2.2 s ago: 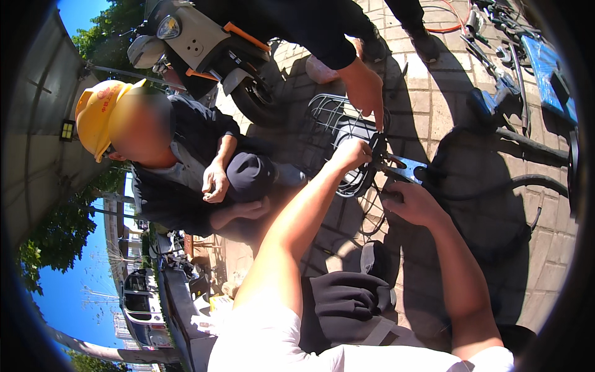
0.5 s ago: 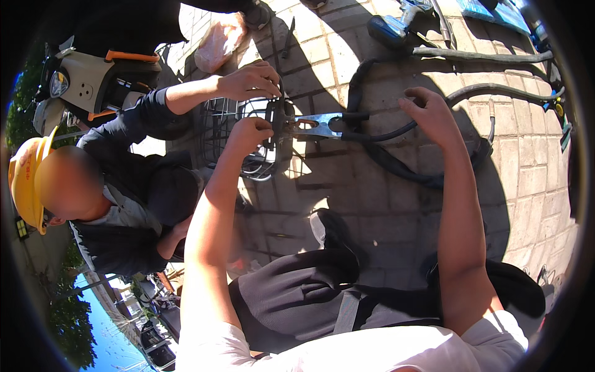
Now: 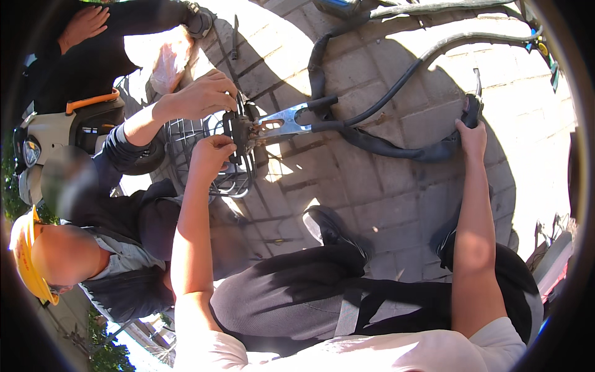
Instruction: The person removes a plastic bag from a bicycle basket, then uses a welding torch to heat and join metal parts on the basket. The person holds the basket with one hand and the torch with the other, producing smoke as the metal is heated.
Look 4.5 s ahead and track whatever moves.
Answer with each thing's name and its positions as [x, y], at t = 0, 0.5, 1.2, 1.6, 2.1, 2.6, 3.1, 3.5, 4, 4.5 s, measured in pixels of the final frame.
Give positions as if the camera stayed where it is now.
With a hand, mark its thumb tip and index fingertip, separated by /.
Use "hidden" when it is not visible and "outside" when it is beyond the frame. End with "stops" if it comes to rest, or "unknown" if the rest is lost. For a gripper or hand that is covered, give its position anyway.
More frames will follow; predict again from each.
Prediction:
black welding torch with hose: [471, 112] [492, 123] hidden hidden outside [324, 141] [384, 221] [384, 221] [387, 209] [433, 136]
right hand: [458, 120]/[471, 121] [486, 123]/[485, 123] unknown

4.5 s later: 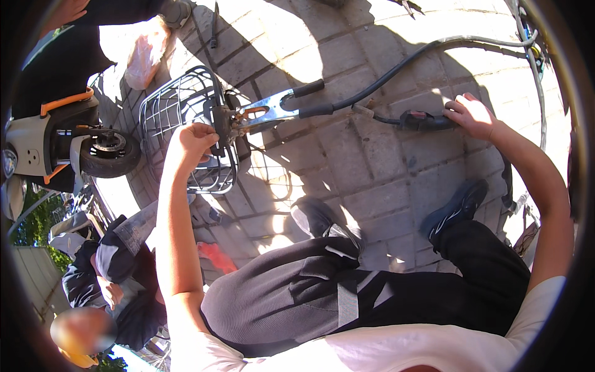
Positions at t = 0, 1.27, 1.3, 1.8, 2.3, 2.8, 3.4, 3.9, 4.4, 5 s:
black welding torch with hose: [425, 122] [383, 151] [383, 150] [351, 113] [334, 119] [354, 129] [349, 150] [341, 112] [315, 125] [309, 133]
left hand: [215, 137]/[213, 135] [215, 135]/[212, 133] [215, 135]/[212, 133] [209, 136]/[208, 134] [202, 137]/[199, 136] [205, 136]/[203, 135] [202, 137]/[199, 135] [207, 138]/[205, 135] stops
right hand: [460, 134]/[444, 111] [471, 200]/[474, 187] [473, 197]/[476, 186] [453, 119]/[451, 93] [511, 185]/[509, 196] [524, 142]/[524, 146] [365, 160]/[360, 142] [351, 133]/[354, 116] [316, 138]/[323, 135] [308, 140]/[315, 137]

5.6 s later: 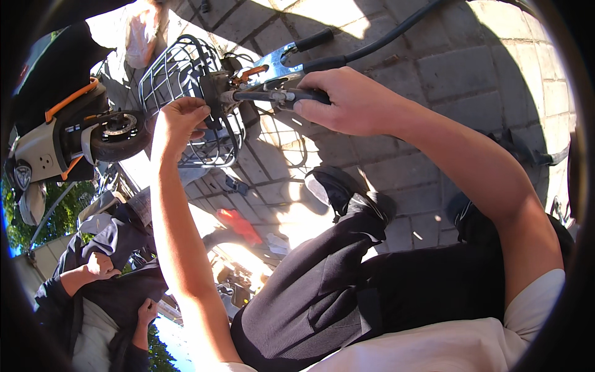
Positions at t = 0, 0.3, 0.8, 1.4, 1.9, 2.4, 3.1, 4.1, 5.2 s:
black welding torch with hose: [309, 98] [309, 106] [310, 107] [307, 93] [307, 92] [305, 95] [316, 117] [310, 110] [320, 123]
right hand: [304, 107]/[311, 106] [303, 115]/[308, 107] [300, 113]/[304, 112] [302, 102]/[306, 95] [301, 104]/[305, 95] [297, 107]/[300, 96] [308, 125]/[311, 111] [303, 119]/[302, 106] [311, 139]/[321, 125]

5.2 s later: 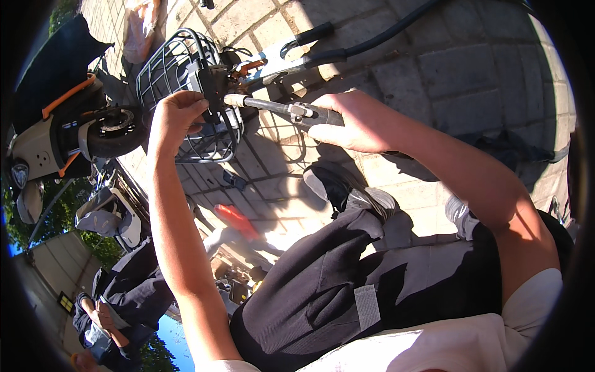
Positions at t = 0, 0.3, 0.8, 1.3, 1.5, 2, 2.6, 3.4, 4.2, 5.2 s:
black welding torch with hose: [320, 117] [317, 100] [313, 98] [300, 88] [301, 91] [300, 89] [300, 88] [314, 5] [349, 95] [388, 104]
right hand: [311, 133]/[321, 120] [311, 117]/[312, 102] [302, 105]/[307, 102] [286, 99]/[289, 83] [289, 101]/[292, 86] [290, 100]/[291, 84] [290, 98]/[292, 83] [306, 21]/[314, 25] [367, 108]/[361, 66] unknown

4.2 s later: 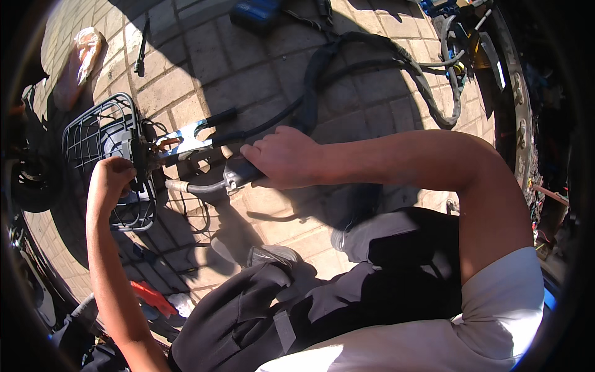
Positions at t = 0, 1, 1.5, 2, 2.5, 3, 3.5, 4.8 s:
black welding torch with hose: [245, 169] [277, 173] [304, 179] [254, 162] [233, 137] [229, 147] [217, 132] [212, 134]
right hand: [263, 177]/[258, 145] [447, 149]/[449, 135] [319, 182]/[300, 165] [258, 170]/[267, 175] [249, 152]/[235, 116] [226, 153]/[236, 157] [211, 123]/[211, 140] [204, 125]/[204, 139]

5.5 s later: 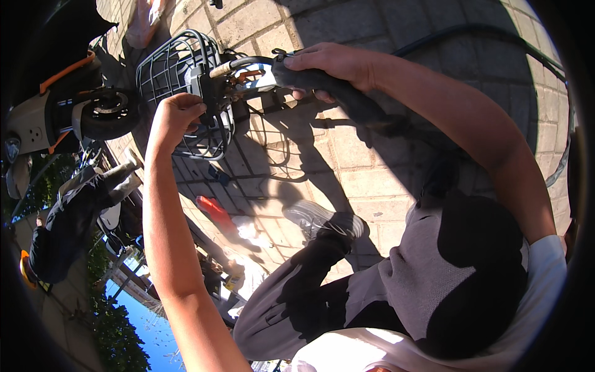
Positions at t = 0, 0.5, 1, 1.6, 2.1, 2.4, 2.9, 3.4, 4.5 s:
black welding torch with hose: [297, 73] [296, 75] [295, 101] stops
right hand: [286, 64]/[289, 83] [282, 68]/[286, 85] [295, 117]/[284, 91] [295, 117]/[283, 90] [296, 117]/[284, 88] [296, 116]/[284, 85] [295, 113]/[283, 85] [291, 112]/[281, 85] [296, 110]/[283, 86]

